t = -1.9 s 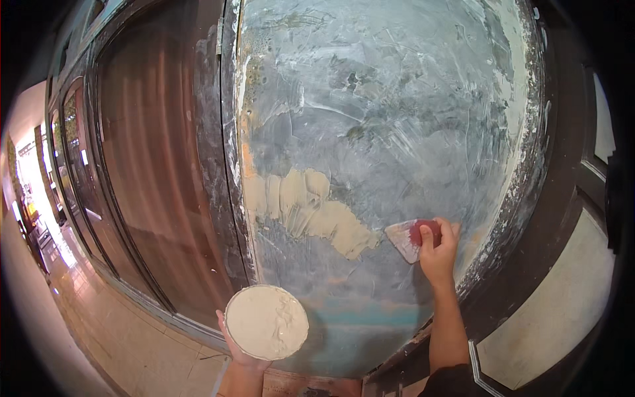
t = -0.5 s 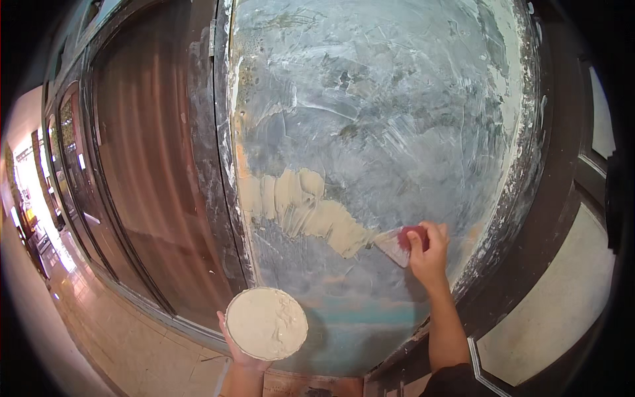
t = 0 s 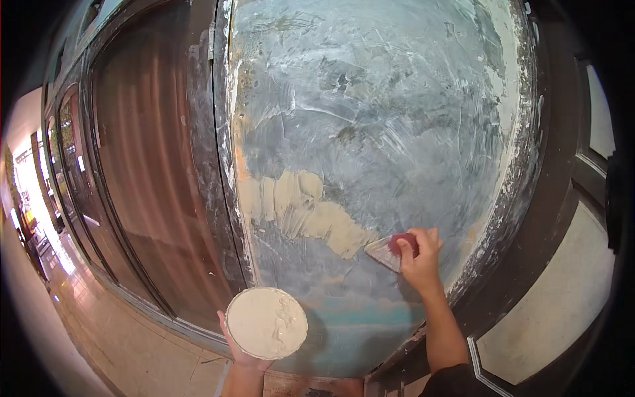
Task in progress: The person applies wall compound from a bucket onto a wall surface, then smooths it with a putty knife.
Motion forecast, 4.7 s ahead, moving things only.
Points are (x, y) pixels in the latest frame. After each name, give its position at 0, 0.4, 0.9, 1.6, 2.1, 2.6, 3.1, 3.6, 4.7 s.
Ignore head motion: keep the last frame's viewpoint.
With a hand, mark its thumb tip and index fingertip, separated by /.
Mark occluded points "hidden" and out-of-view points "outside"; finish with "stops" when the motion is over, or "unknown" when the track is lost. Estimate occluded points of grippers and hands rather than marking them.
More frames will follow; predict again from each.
round tub of wall compound: (267, 324) (270, 323) (300, 322) (295, 315) (300, 321) (306, 325) (318, 333) (305, 329) (297, 328)
red-handled putty knife: (391, 250) (402, 246) (380, 290) (367, 284) (365, 280) (370, 279) (392, 262) (398, 249) (389, 251)
left hand: (217, 312)/(256, 295) (221, 313)/(260, 295) (247, 304)/(291, 290) (235, 301)/(283, 281) (237, 306)/(283, 287) (243, 309)/(291, 292) (262, 312)/(312, 300) (249, 310)/(297, 298) (243, 311)/(288, 297)
right hand: (400, 238)/(408, 229) (411, 230)/(415, 224) (375, 273)/(379, 266) (371, 319)/(359, 314) (369, 321)/(355, 312) (373, 319)/(361, 312) (403, 282)/(395, 279) (406, 240)/(409, 230) (395, 244)/(398, 238)

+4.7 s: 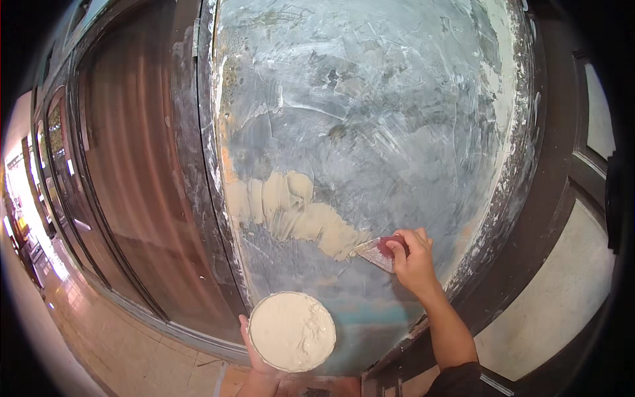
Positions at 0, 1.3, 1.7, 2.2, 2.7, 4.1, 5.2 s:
red-handled putty knife: (383, 251) (387, 251) (391, 245) (394, 248) stops
right hand: (389, 244)/(392, 237) (394, 243)/(398, 236) (397, 238)/(402, 232) (400, 240)/(406, 233) (403, 241)/(409, 235) (397, 240)/(402, 234) (403, 240)/(408, 234)

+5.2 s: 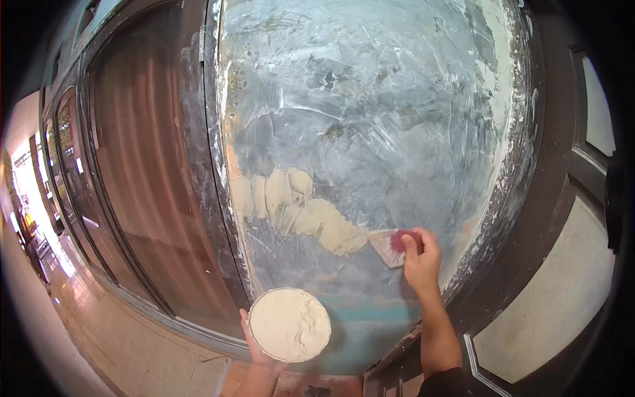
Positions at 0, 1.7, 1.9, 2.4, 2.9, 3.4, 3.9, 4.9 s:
round tub of wall compound: (289, 325) (256, 331) (255, 336) (259, 336) (292, 334) (323, 340) (303, 316) (298, 315)
red-handled putty knife: (395, 245) (381, 254) (395, 244) (387, 253) (394, 241) (394, 266) (367, 258) (342, 260)
left hand: (238, 310)/(281, 295) (206, 311)/(251, 300) (206, 315)/(251, 305) (208, 318)/(254, 305) (237, 321)/(283, 302) (256, 334)/(304, 306) (237, 311)/(285, 281) (240, 305)/(284, 282)
right hand: (402, 236)/(408, 231) (388, 248)/(395, 241) (402, 237)/(408, 233) (396, 243)/(401, 239) (399, 228)/(401, 225) (397, 256)/(392, 253) (382, 288)/(371, 275) (362, 278)/(352, 268)

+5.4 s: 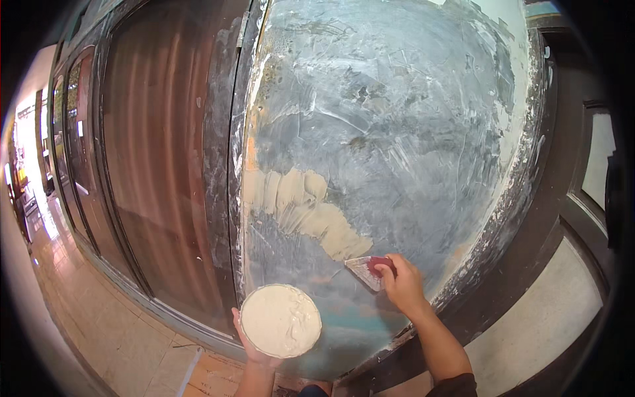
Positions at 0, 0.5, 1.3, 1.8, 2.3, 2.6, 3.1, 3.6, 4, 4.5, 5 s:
red-handled putty knife: (370, 270) (364, 272) (362, 270) (368, 266) (374, 266) (365, 267) (369, 266) (376, 261) (374, 260) (363, 273) (359, 279)

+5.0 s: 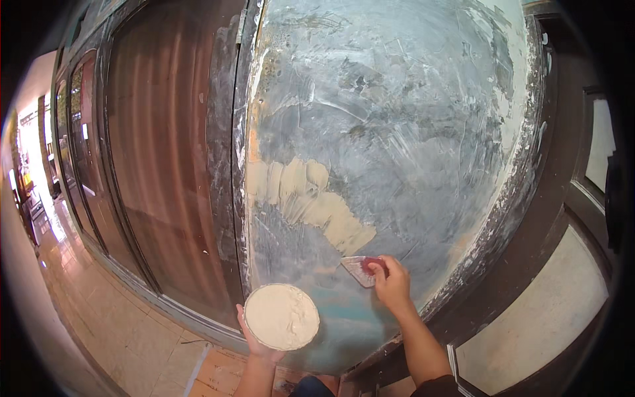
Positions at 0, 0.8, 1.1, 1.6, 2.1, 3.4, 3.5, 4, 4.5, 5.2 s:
round tub of wall compound: (280, 317) (282, 319) (286, 319) (304, 314) (302, 303) (315, 310) (316, 312) (319, 317) (317, 312) (316, 308)
red-handled putty knife: (364, 269) (371, 264) (397, 241) (367, 300) (372, 263) (398, 273) (397, 273) (395, 273) (397, 275) (391, 273)
right hand: (374, 263)/(380, 257) (378, 260)/(384, 254) (406, 236)/(411, 233) (363, 280)/(357, 280) (389, 267)/(385, 258) (398, 310)/(395, 294) (398, 311)/(394, 296) (397, 312)/(394, 296) (396, 313)/(395, 299) (390, 310)/(389, 294)

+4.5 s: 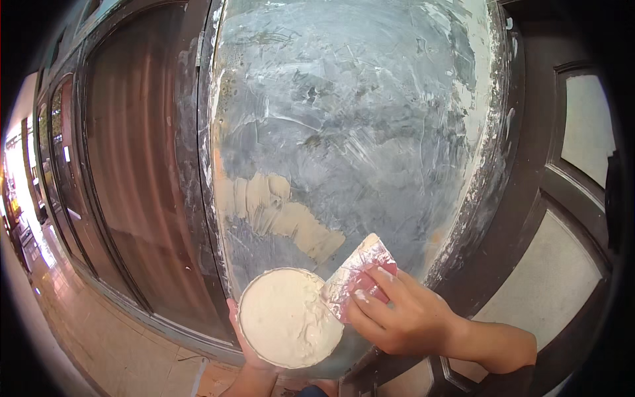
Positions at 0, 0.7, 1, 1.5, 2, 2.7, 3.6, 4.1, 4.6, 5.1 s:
round tub of wall compound: (291, 318) (290, 314) (292, 313) (285, 312) (252, 311) (243, 313) (240, 316) (241, 316) (246, 318) (257, 318)
red-handled putty knife: (360, 278) (355, 276) (349, 277) (352, 270) (353, 268) (344, 269) (350, 263) (355, 263) (360, 261) (364, 253)
left hand: (224, 300)/(273, 280) (227, 298)/(277, 279) (231, 296)/(280, 279) (227, 296)/(272, 279) (198, 302)/(233, 282) (191, 305)/(224, 285) (187, 309)/(219, 288) (189, 310)/(222, 289) (193, 309)/(227, 290) (205, 308)/(242, 289)
right hand: (364, 315)/(360, 301) (357, 312)/(354, 296) (352, 313)/(348, 296) (366, 286)/(365, 276) (364, 263)/(367, 259) (355, 264)/(360, 262) (360, 259)/(362, 254) (364, 260)/(367, 256) (368, 258)/(372, 254) (374, 253)/(376, 249)

